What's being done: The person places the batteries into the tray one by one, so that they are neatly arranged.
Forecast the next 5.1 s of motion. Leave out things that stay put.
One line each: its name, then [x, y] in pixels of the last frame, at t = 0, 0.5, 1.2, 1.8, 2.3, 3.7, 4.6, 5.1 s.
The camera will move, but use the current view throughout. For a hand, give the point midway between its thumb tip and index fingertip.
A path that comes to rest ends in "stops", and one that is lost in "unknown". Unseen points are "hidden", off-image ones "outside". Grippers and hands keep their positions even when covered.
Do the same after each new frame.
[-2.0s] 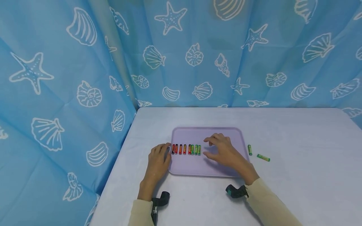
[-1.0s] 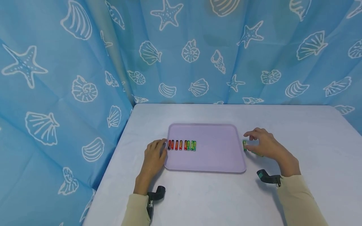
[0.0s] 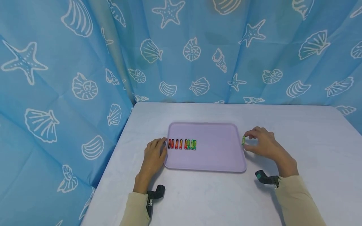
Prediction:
green battery: [243, 141] [228, 141] [211, 144] [203, 145] [201, 145] stops
right hand: [244, 141] [229, 142] [213, 144] [206, 145] [203, 145] [206, 140] [247, 145] [257, 151]

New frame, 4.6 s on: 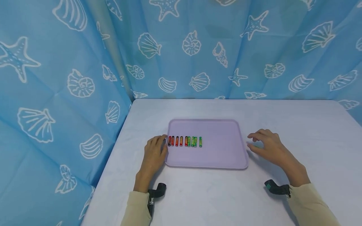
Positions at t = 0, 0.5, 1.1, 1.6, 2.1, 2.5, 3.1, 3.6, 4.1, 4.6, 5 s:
green battery: [260, 149] [260, 149] [258, 149] [258, 149] [254, 145] [246, 144] [238, 144] [231, 141] [224, 141] [223, 140] [216, 141]
right hand: [249, 142] [258, 147] [259, 147] [258, 149] [254, 145] [246, 144] [239, 143] [232, 142] [226, 142] [224, 140] [217, 141]

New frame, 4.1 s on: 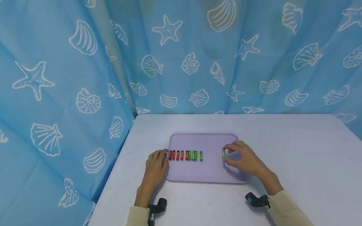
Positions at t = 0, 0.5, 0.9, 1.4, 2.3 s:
green battery: [223, 153] [222, 152] [215, 154] [208, 155] [206, 156]
right hand: [225, 154] [223, 152] [216, 153] [210, 155] [207, 155]

